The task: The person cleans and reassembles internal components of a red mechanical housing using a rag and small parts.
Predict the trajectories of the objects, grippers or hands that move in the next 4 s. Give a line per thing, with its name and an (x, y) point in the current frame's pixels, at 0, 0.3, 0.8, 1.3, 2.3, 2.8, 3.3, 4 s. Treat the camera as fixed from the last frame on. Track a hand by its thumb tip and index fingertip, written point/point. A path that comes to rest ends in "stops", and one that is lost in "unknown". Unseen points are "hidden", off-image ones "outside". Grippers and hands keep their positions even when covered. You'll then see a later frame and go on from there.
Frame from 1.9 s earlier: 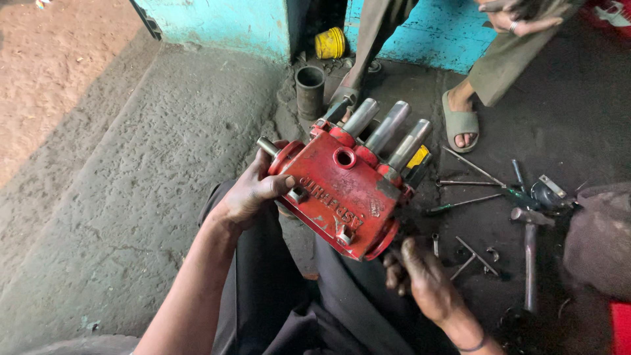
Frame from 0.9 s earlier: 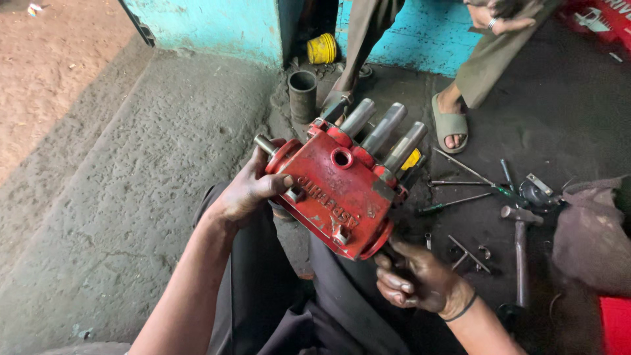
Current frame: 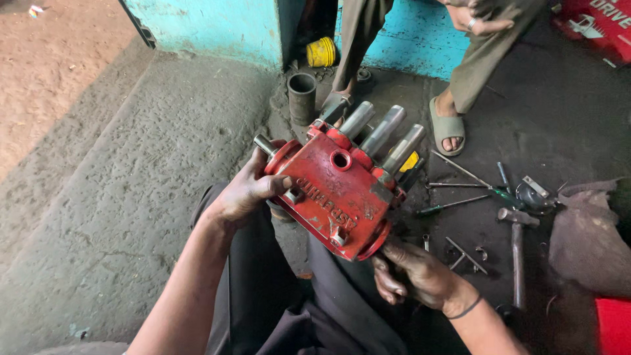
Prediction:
red pump housing with crankshaft and three steel plungers: (332, 189) (330, 191) (332, 192) (329, 193) (333, 194) (334, 192) (335, 183) (340, 176)
left hand: (288, 182)/(288, 142) (286, 184)/(288, 143) (287, 186)/(290, 146) (285, 186)/(288, 146) (288, 188)/(283, 143) (290, 186)/(283, 141) (297, 156)/(303, 145) (308, 127)/(329, 133)
right hand: (390, 243)/(386, 267) (374, 260)/(374, 250) (395, 240)/(374, 271) (378, 259)/(380, 267) (377, 261)/(378, 264) (393, 234)/(382, 263) (401, 223)/(393, 250) (417, 203)/(407, 230)

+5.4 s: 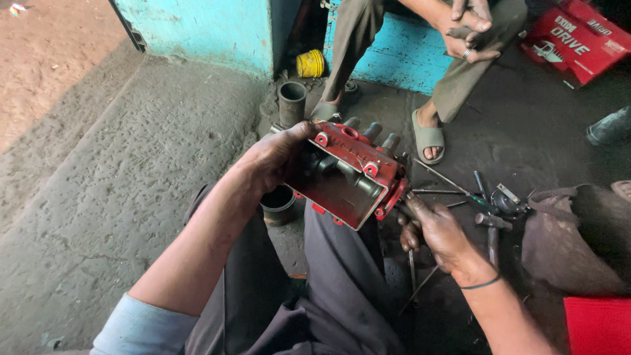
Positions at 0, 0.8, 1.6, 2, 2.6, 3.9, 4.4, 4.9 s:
left hand: (312, 126)/(328, 139) (313, 126)/(328, 137) (317, 126)/(330, 142) (315, 125)/(330, 139) (328, 119)/(337, 130) (334, 118)/(336, 131) (330, 115)/(335, 129) (329, 119)/(331, 133)
right hand: (411, 198)/(404, 224) (415, 195)/(414, 226) (415, 196)/(424, 230) (410, 206)/(401, 211) (417, 195)/(432, 226) (427, 195)/(418, 223) (414, 200)/(405, 212) (420, 194)/(439, 228)

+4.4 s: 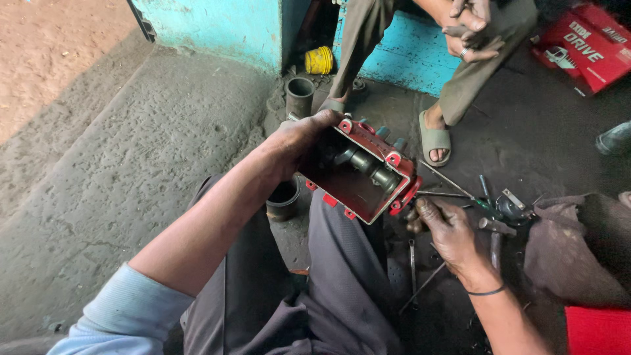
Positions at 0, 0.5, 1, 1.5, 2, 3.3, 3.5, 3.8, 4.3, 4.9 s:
left hand: (337, 115)/(342, 129) (337, 119)/(337, 133) (332, 119)/(337, 132) (335, 120)/(343, 132) (333, 120)/(337, 135) (326, 127)/(330, 134) (327, 125)/(333, 134) (324, 121)/(338, 132) (324, 127)/(333, 134) (323, 128)/(330, 140)
right hand: (419, 204)/(410, 215) (425, 198)/(444, 232) (422, 201)/(412, 217) (421, 205)/(431, 204) (426, 194)/(423, 221) (414, 203)/(424, 202) (413, 208)/(423, 207) (415, 204)/(411, 225) (411, 211)/(426, 211) (418, 203)/(425, 213)

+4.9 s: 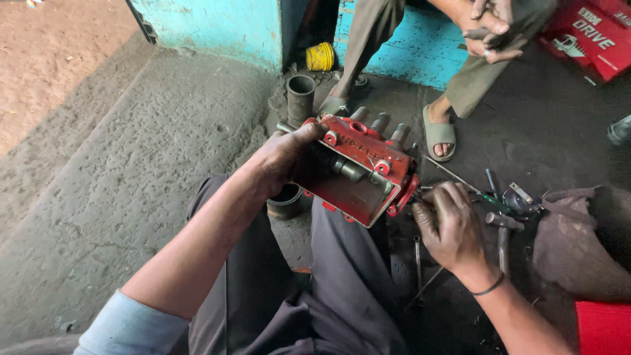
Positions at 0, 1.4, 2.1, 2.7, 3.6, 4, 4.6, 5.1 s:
right hand: (420, 200)/(428, 210) (431, 189)/(420, 209) (431, 190)/(417, 211) (430, 187)/(420, 220) (433, 191)/(424, 223) (435, 189)/(419, 218) (421, 205)/(426, 212) (426, 194)/(428, 202)

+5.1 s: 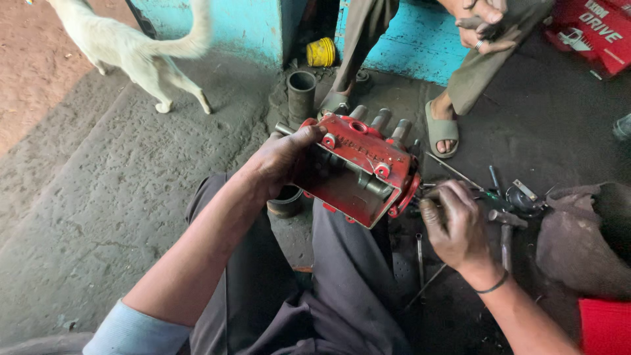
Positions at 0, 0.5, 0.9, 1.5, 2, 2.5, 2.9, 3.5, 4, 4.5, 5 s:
red pump housing with crankshaft and three steel plungers: (349, 171) (350, 172) (347, 178) (344, 172) (333, 176) (323, 175) (324, 176) (334, 175) (335, 177) (336, 175) (296, 168)
left hand: (314, 126)/(328, 138) (317, 129)/(330, 139) (313, 133)/(330, 149) (309, 133)/(318, 138) (287, 165)/(285, 154) (274, 163)/(277, 154) (281, 154)/(287, 155) (294, 137)/(307, 152) (299, 143)/(306, 155) (297, 140)/(301, 148) (247, 125)/(267, 138)
right hand: (429, 193)/(430, 201) (427, 191)/(420, 206) (413, 203)/(424, 204) (425, 191)/(412, 209) (409, 199)/(388, 215) (405, 196)/(395, 226) (392, 209)/(400, 203) (418, 174)/(398, 189) (405, 209)/(411, 212) (403, 202)/(408, 194) (376, 187)/(385, 177)

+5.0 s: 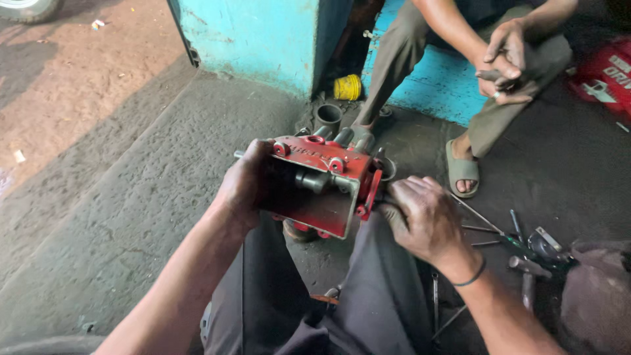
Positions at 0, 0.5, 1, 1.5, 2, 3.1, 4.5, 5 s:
red pump housing with crankshaft and three steel plungers: (312, 183) (272, 212) (279, 210) (283, 204) (292, 188) (294, 185) stops
left hand: (271, 142)/(287, 154) (267, 158)/(275, 171) (281, 165)/(280, 175) (301, 166)/(282, 178) (293, 153)/(288, 171) (277, 158)/(293, 152) (280, 148)/(294, 150) (282, 150)/(289, 156)
right hand: (385, 208)/(395, 199) (297, 266)/(298, 259) (294, 264)/(294, 260) (296, 257)/(293, 259) (307, 241)/(308, 250) (301, 208)/(303, 194) (310, 198)/(314, 186) (337, 204)/(324, 203)

